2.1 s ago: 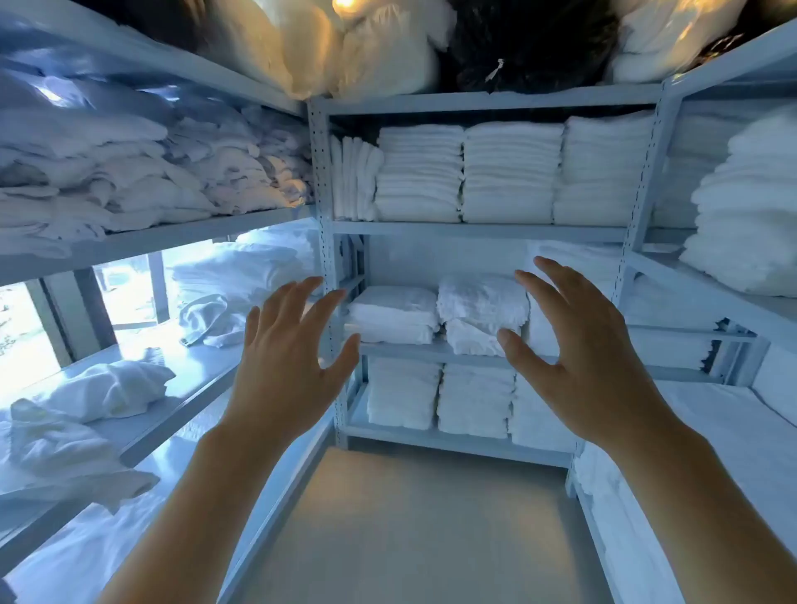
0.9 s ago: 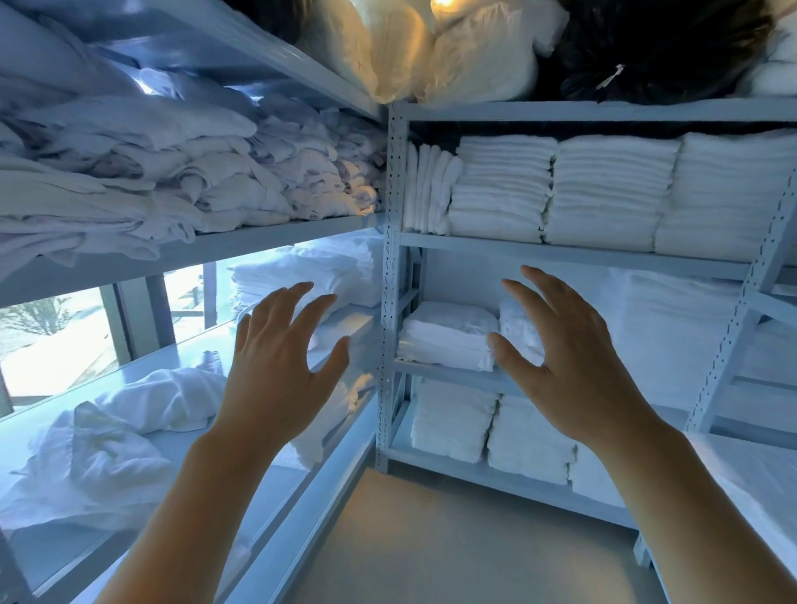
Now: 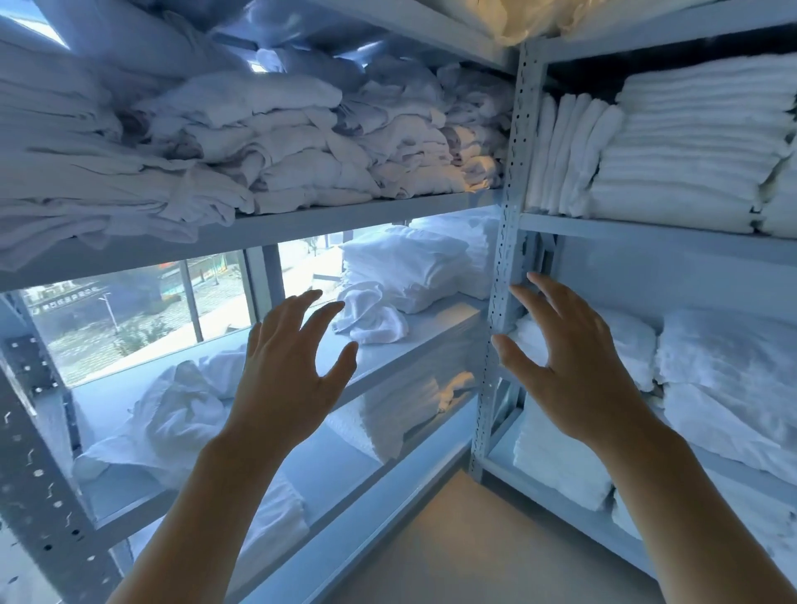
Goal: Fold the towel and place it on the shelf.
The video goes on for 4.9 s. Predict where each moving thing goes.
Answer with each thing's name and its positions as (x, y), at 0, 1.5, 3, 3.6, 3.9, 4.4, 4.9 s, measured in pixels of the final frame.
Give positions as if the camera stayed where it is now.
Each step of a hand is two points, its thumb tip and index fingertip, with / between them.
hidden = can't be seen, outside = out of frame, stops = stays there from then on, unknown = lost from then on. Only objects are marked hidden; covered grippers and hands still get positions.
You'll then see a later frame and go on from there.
crumpled white towel: (222, 374) (222, 374) (260, 359) (263, 353) (249, 332) (200, 372) (202, 370)
crumpled white towel: (162, 430) (162, 430) (162, 430) (162, 430) (218, 414) (214, 432) (226, 425)
left hand: (350, 345)/(337, 308) (200, 360)/(189, 344) (249, 423)/(216, 418) (260, 409)/(231, 407) (254, 388)/(223, 378) (167, 403)/(122, 390) (210, 406)/(176, 388)
right hand: (500, 333)/(511, 285) (272, 323)/(281, 303) (251, 394)/(239, 362) (263, 361)/(256, 353) (240, 326)/(233, 316) (176, 394)/(163, 381) (198, 385)/(193, 360)

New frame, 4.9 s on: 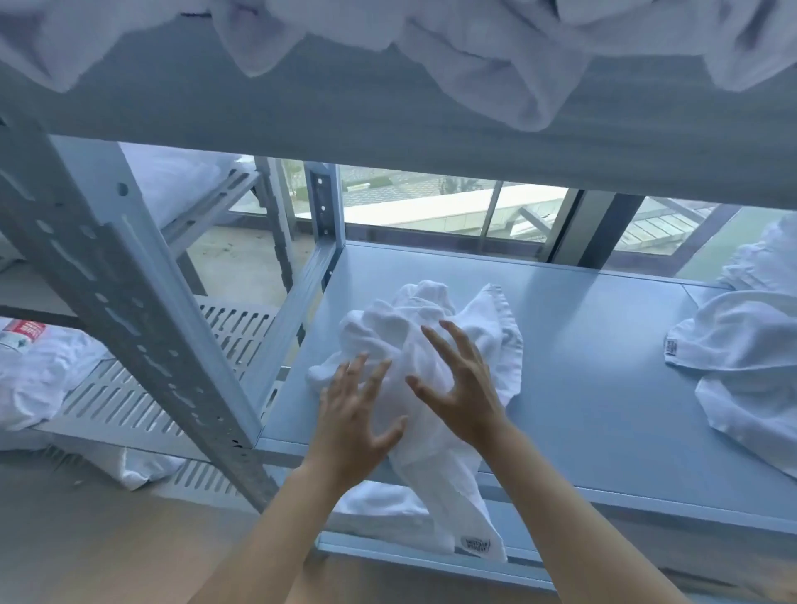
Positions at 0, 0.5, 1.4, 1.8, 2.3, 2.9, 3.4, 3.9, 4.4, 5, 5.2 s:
white hand towel with label: (743, 367) (743, 367) (743, 367) (743, 367) (743, 367) outside outside (748, 382) (643, 387) (668, 409) (681, 412)
crumpled white towel: (430, 349) (442, 356) (374, 317) (373, 310) (367, 320) stops
crumpled white towel: (417, 442) (434, 447) (366, 393) (371, 391) (367, 406) stops
left hand: (407, 415)/(386, 356) (454, 442)/(421, 360) (363, 373)/(340, 309) (380, 368)/(358, 294) (598, 390)/(588, 320) (770, 434)/(757, 382) (731, 438)/(725, 413) (637, 447)/(630, 419) (552, 456)/(550, 424) (571, 442)/(561, 397) (600, 446)/(583, 402)
right hand: (410, 374)/(427, 325) (438, 440)/(452, 360) (356, 370)/(372, 309) (370, 362)/(392, 307) (608, 372)/(632, 330) (787, 403)/outside (746, 408)/(757, 370) (656, 411)/(663, 372) (573, 419)/(581, 376) (600, 413)/(603, 376) (601, 381)/(603, 330)

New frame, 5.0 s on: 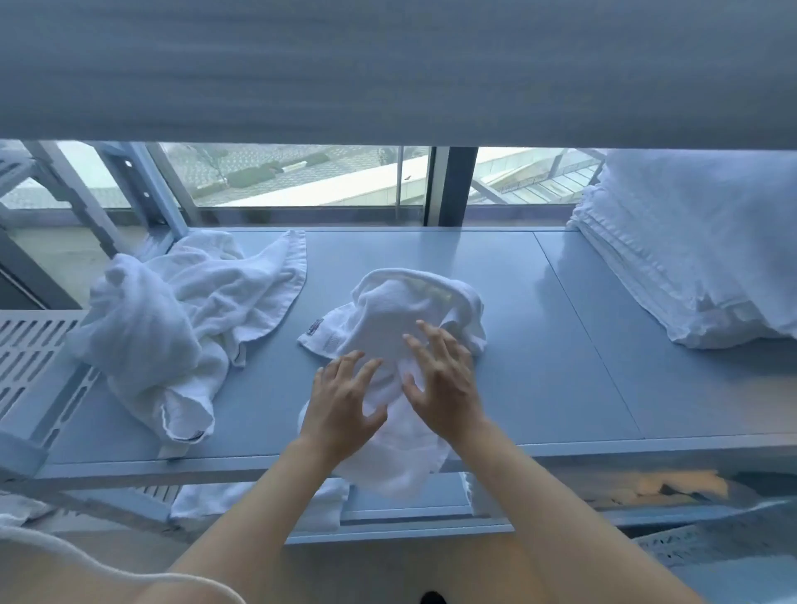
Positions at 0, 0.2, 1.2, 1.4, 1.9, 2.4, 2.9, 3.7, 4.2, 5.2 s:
white hand towel with label: (392, 367) (386, 372) (429, 334) (426, 338) (427, 382) (449, 405) (462, 410) (458, 429) (443, 441) (463, 437)
left hand: (383, 407)/(376, 363) (413, 406)/(402, 365) (401, 396)/(417, 354) (379, 393)/(400, 363) (412, 396)/(391, 408) (404, 392)/(412, 373) (444, 398)/(458, 364) (410, 422)/(415, 371) (347, 445)/(395, 399) (408, 435)/(397, 397)
right hand: (408, 374)/(410, 336) (414, 341)/(411, 290) (508, 268)/(503, 254) (527, 280)/(515, 271) (424, 372)/(408, 342) (474, 368)/(473, 362) (473, 356)/(464, 329) (531, 392)/(526, 356) (536, 432)/(541, 398) (568, 421)/(565, 378)

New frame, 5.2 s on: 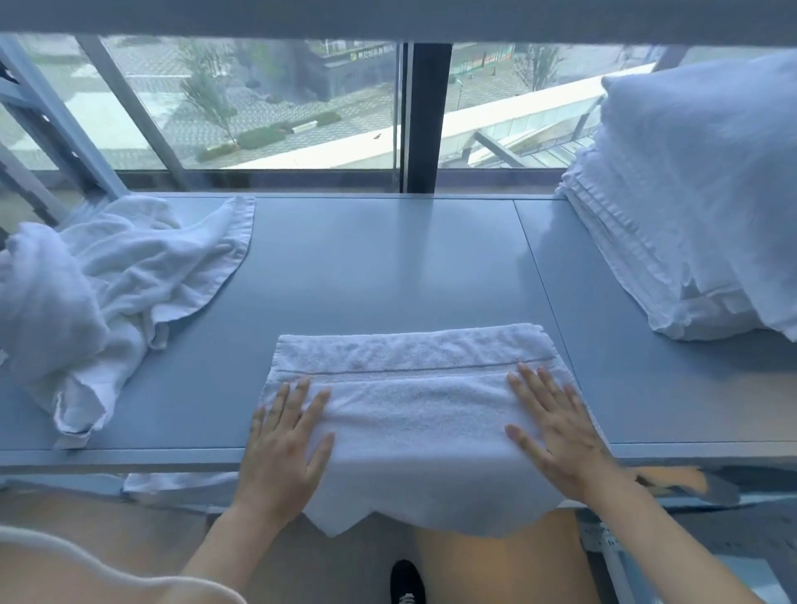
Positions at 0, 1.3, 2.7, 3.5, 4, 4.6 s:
white hand towel with label: (421, 423) (427, 389) (418, 358) stops
left hand: (325, 434)/(322, 390) (407, 421)/(390, 381) (396, 335)/(383, 302) (375, 410)/(367, 367) (352, 434)/(357, 397) (353, 421)/(357, 383)
right hand: (512, 422)/(515, 373) (504, 327)/(508, 298) (460, 318)/(464, 287) (448, 402)/(441, 364) (487, 403)/(477, 364) (427, 440)/(418, 395)

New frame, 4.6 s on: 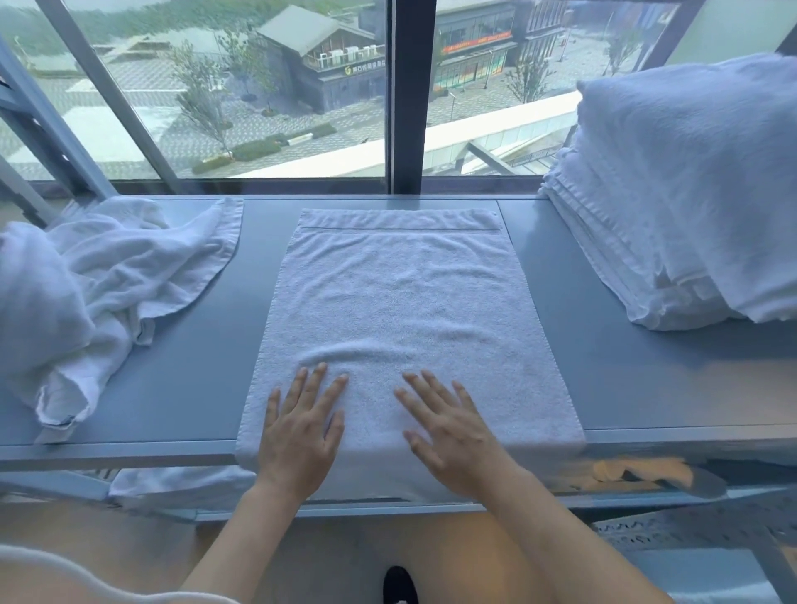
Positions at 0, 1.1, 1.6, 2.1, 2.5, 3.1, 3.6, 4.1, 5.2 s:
white hand towel with label: (405, 349) (409, 362) (379, 442) outside outside outside (455, 510) (410, 435) (388, 430)
left hand: (337, 411)/(341, 374) (325, 449)/(336, 420) (230, 541)/(248, 531) outside outside (294, 582)/(302, 578) (232, 513)/(255, 483) (243, 418)/(265, 382) (318, 408)/(332, 378)
right hand: (409, 427)/(401, 384) (504, 445)/(495, 404) (579, 526)/(531, 497) outside outside outside/(721, 590) (634, 431)/(601, 407) (566, 384)/(540, 366) (412, 408)/(419, 366)

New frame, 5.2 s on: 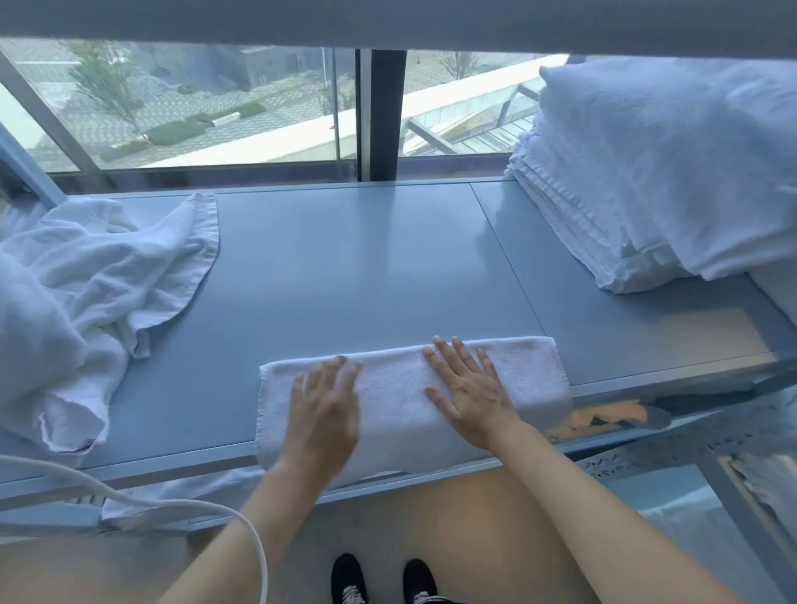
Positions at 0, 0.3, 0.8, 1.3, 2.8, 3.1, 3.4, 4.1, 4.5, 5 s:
white hand towel with label: (411, 408) (415, 407) (413, 372) (419, 370) (406, 335) (418, 337) (415, 327) (408, 296) stops
left hand: (344, 397)/(352, 367) (382, 413)/(370, 374) (371, 345)/(358, 312) (367, 332)/(355, 303) (391, 355)/(375, 324) (401, 427)/(389, 389) (402, 397)/(386, 360) (411, 354)/(406, 325) (377, 357)/(373, 332) (420, 349)/(420, 340)
right hand: (430, 386)/(429, 347) (430, 383)/(428, 343) (413, 317)/(408, 287) (466, 363)/(459, 326) (452, 310)/(446, 281) (472, 386)/(461, 351) (462, 360)/(452, 327) (426, 346)/(416, 311) (477, 343)/(456, 313) (475, 330)/(451, 310)

